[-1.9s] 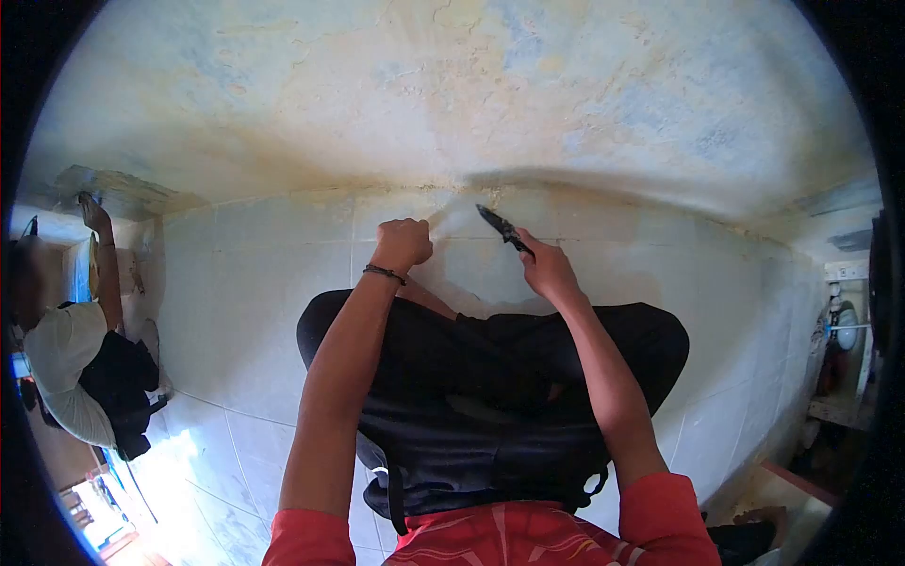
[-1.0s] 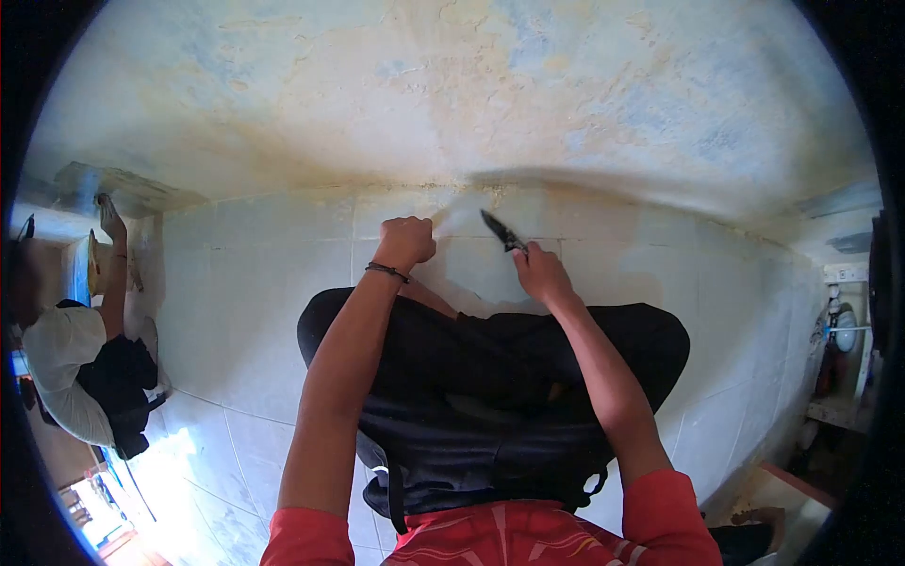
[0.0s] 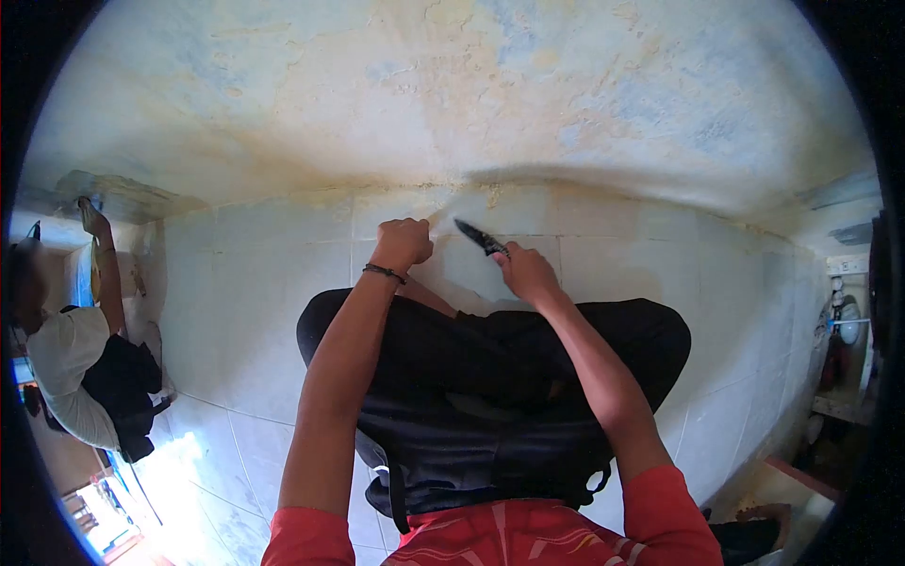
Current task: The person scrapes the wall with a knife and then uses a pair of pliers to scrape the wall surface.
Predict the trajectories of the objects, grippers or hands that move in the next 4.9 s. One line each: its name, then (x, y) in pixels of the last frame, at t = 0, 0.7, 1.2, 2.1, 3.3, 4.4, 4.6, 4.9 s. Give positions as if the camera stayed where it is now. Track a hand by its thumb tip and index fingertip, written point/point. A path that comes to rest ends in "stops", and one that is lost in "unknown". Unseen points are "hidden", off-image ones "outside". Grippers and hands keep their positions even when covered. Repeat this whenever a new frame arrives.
black folding knife: (486, 242) (477, 249) (476, 251) (493, 242) (490, 245) (474, 218) (452, 229) (472, 217)
left hand: (428, 243)/(419, 234) (428, 242)/(417, 229) (429, 242)/(418, 230) (423, 241)/(418, 234) (427, 241)/(421, 231) (416, 217)/(405, 198) (409, 205)/(397, 188) (413, 206)/(402, 192)
right hand: (499, 253)/(510, 254) (488, 261)/(500, 261) (490, 265)/(501, 264) (506, 252)/(518, 254) (503, 257)/(514, 254) (487, 244)/(483, 220) (474, 250)/(469, 228) (488, 241)/(487, 222)

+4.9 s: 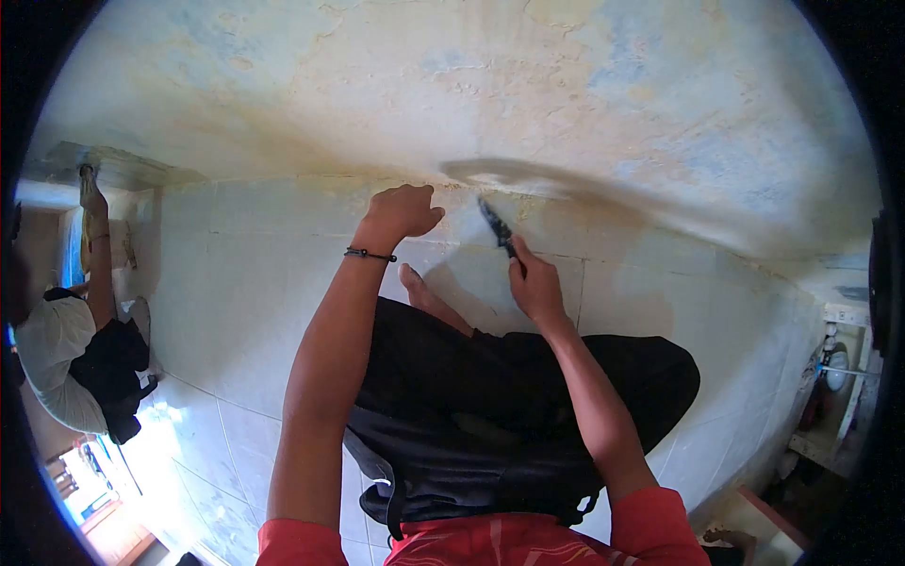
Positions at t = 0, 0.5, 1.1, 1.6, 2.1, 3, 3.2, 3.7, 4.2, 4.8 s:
black folding knife: (502, 232) (480, 247) (498, 232) (499, 228) (467, 251) (463, 247) (489, 228) (483, 228) (473, 238) (460, 255)
left hand: (440, 213)/(427, 193) (442, 216)/(427, 196) (438, 218)/(424, 197) (431, 215)/(423, 200) (424, 215)/(425, 194) (420, 215)/(423, 202) (419, 214)/(423, 200) (420, 217)/(425, 200) (426, 216)/(428, 199) (431, 214)/(429, 193)
right hand: (516, 262)/(517, 239) (508, 269)/(506, 243) (510, 256)/(510, 231) (511, 254)/(510, 231) (488, 270)/(485, 244) (482, 270)/(478, 245) (499, 256)/(500, 230) (497, 257)/(497, 230) (488, 262)/(488, 238) (481, 272)/(477, 246)

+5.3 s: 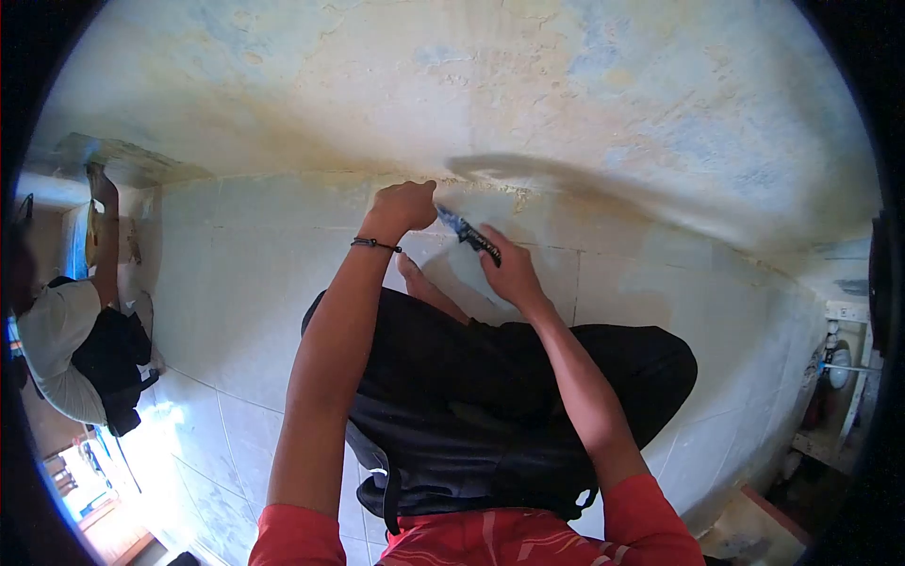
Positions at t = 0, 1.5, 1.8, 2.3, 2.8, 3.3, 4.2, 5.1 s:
black folding knife: (468, 233) (479, 224) (472, 231) (473, 231) (478, 224) (487, 216) (487, 216) (479, 220)
right hand: (483, 251)/(483, 225) (492, 246)/(492, 228) (491, 251)/(489, 230) (491, 253)/(487, 231) (493, 250)/(491, 228) (502, 241)/(502, 221) (501, 242)/(503, 220) (491, 244)/(494, 224)

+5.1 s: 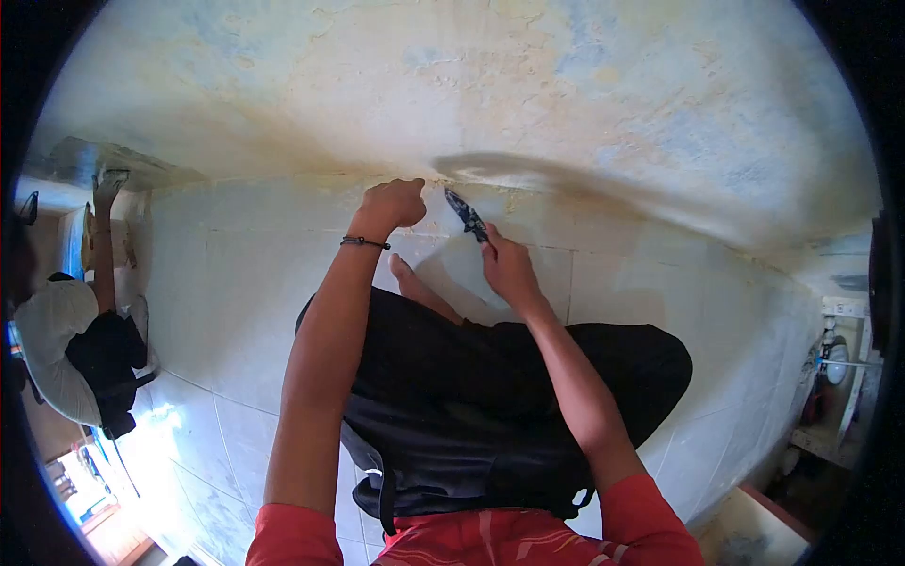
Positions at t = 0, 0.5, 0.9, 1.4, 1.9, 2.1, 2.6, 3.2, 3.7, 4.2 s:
black folding knife: (471, 221) (471, 224) (477, 220) (472, 223) (470, 227) (455, 240) (480, 225) (465, 241) (456, 248) (467, 238)
right hand: (484, 245)/(486, 225) (484, 245)/(487, 229) (491, 239)/(496, 230) (489, 241)/(493, 225) (484, 250)/(493, 242) (470, 260)/(477, 250) (486, 250)/(495, 238) (478, 260)/(490, 255) (466, 267)/(478, 264) (473, 259)/(484, 258)

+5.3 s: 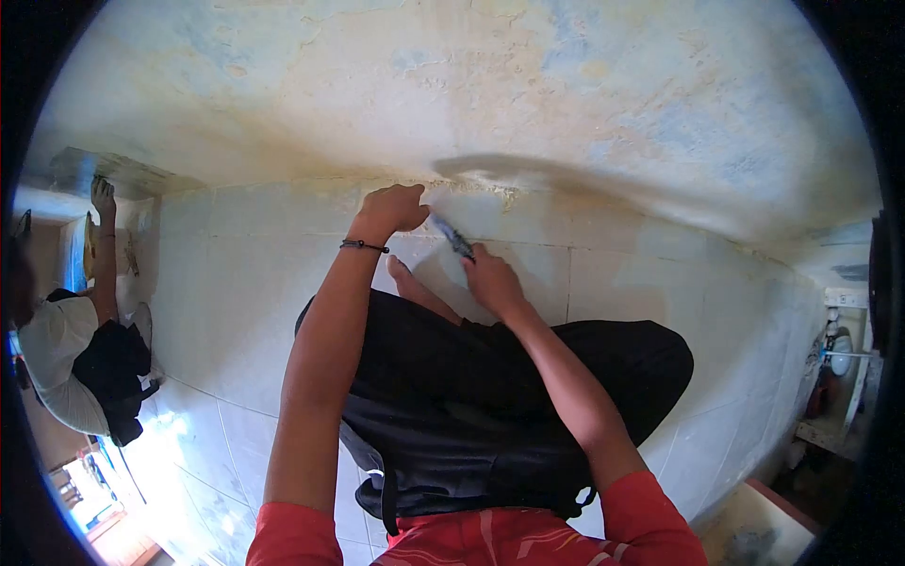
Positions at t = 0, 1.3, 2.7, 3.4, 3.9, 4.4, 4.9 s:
black folding knife: (458, 242) (478, 229) (461, 237) (441, 247) (437, 251) (443, 249) (454, 238)
left hand: (425, 210)/(414, 197) (427, 209)/(418, 192) (427, 209)/(419, 195) (423, 205)/(417, 188) (412, 199)/(410, 187) (405, 199)/(405, 187) (404, 201)/(406, 192)
right hand: (469, 257)/(480, 253) (484, 252)/(496, 247) (470, 256)/(483, 252) (461, 261)/(465, 243) (457, 265)/(462, 248) (460, 266)/(463, 252) (468, 256)/(473, 243)

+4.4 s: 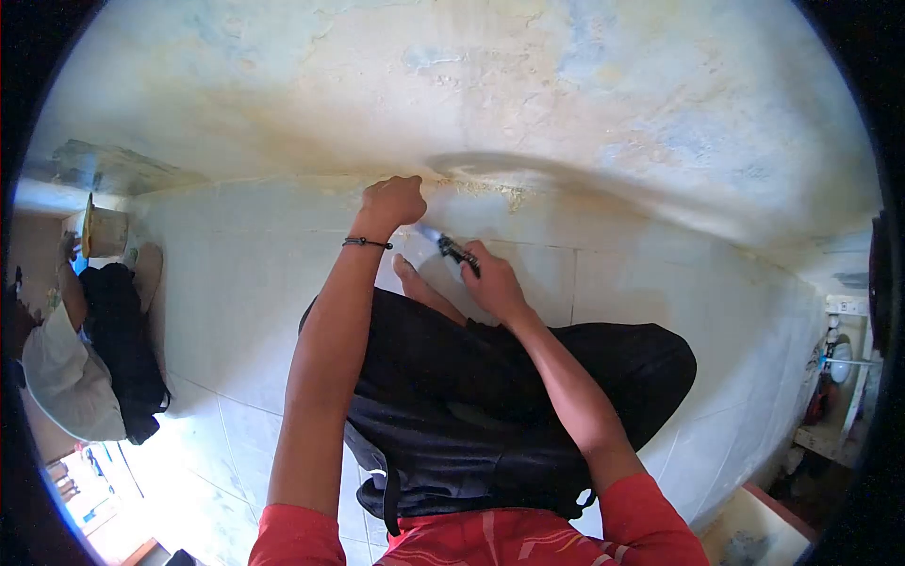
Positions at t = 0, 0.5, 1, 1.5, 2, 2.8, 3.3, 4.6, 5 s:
black folding knife: (450, 248) (461, 236) (443, 250) (440, 252) (459, 242) (504, 243) (495, 241) (492, 237) (492, 233)
left hand: (413, 196)/(413, 185) (412, 198)/(414, 189) (419, 200)/(415, 190) (442, 217)/(429, 221) (423, 211)/(433, 204) (428, 207)/(429, 202) (434, 209)/(431, 204) (414, 206)/(419, 199) (416, 203)/(421, 196)
right hand: (466, 265)/(470, 250) (474, 254)/(480, 242) (463, 270)/(467, 257) (466, 284)/(445, 248) (476, 266)/(477, 227) (518, 264)/(526, 250) (506, 268)/(513, 253) (506, 261)/(505, 238) (506, 260)/(508, 240)

